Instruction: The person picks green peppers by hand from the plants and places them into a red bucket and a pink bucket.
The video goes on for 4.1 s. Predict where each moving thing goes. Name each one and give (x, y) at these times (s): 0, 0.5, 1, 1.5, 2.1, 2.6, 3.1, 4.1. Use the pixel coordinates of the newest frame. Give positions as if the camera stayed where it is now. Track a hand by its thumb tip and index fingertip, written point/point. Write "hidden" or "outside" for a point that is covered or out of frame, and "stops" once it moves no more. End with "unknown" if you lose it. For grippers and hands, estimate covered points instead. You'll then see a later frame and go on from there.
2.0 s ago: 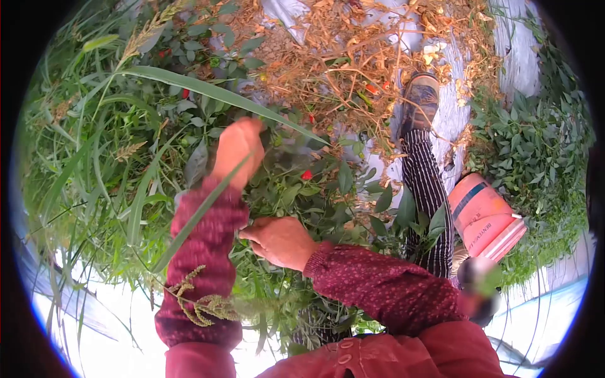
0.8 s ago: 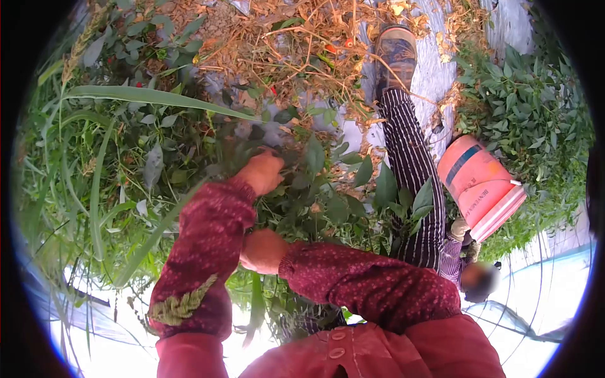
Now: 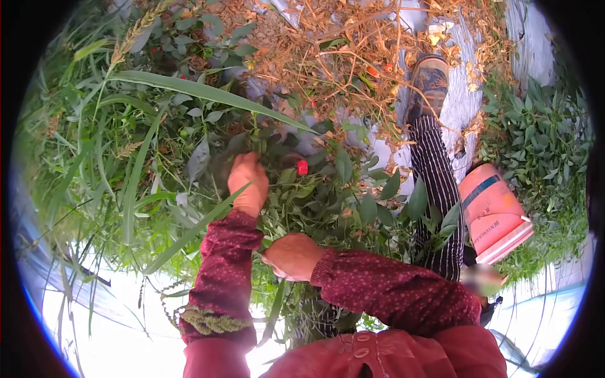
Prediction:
leafy pepper plant branch: (284, 180) (293, 170) (282, 164) (226, 177) (269, 151) stops
left hand: (256, 164)/(255, 154) (266, 133)/(262, 118) (273, 150)/(266, 138) (206, 195)/(210, 179) (186, 173)/(171, 137) (82, 207)/(70, 185) (211, 246)/(197, 239) (220, 160)/(223, 153)
right hand: (280, 266)/(280, 261) (283, 268)/(280, 259) (278, 269)/(272, 260) (250, 255)/(241, 240) (252, 244)/(246, 231) (251, 244)/(246, 229) (256, 237)/(251, 225) (254, 248)/(245, 237)

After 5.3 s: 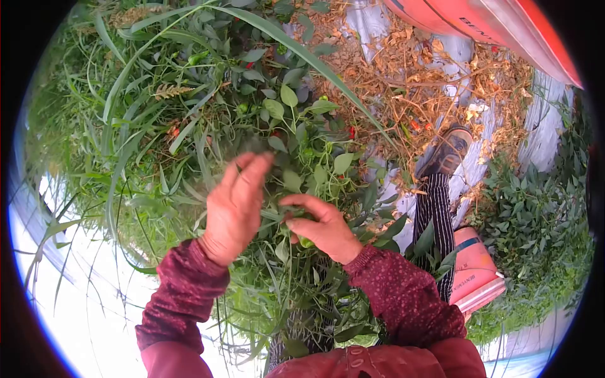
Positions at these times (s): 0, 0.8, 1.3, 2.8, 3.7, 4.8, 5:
handful of green peppers: (303, 236) (311, 246) (297, 246) (300, 199) (302, 199) (317, 180) (313, 189)
long green pepper: hidden hidden hidden hidden hidden (282, 30) (289, 40)
left hand: (252, 188)/(268, 153) (290, 210)/(310, 189) (294, 127)/(300, 109) (284, 38)/(268, 36) (317, 49)/(313, 50) (269, 15)/(273, 18) (277, 20)/(281, 25)
right hand: (291, 226)/(283, 200) (292, 225)/(285, 214) (283, 249)/(271, 234) (290, 206)/(286, 188) (295, 204)/(289, 187) (308, 183)/(303, 172) (303, 189)/(300, 174)

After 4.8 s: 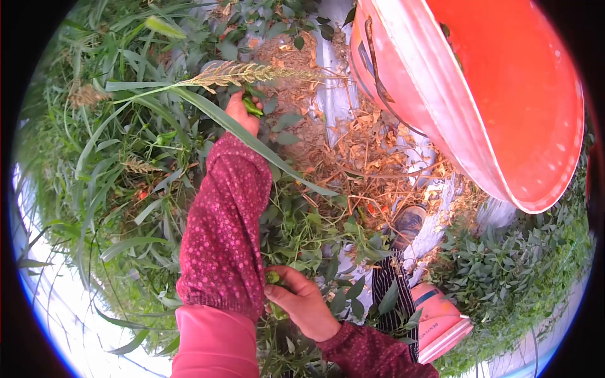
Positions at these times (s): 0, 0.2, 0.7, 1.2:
handful of green peppers: (274, 283) (271, 290) (266, 304) (266, 307)
long green pepper: (251, 105) (256, 122) hidden hidden
left hand: (241, 86)/(245, 90) (247, 98)/(251, 104) (263, 190)/(261, 188) (211, 198)/(207, 191)
right hand: (266, 288)/(261, 274) (262, 291)/(259, 275) (261, 302)/(256, 287) (260, 304)/(256, 290)

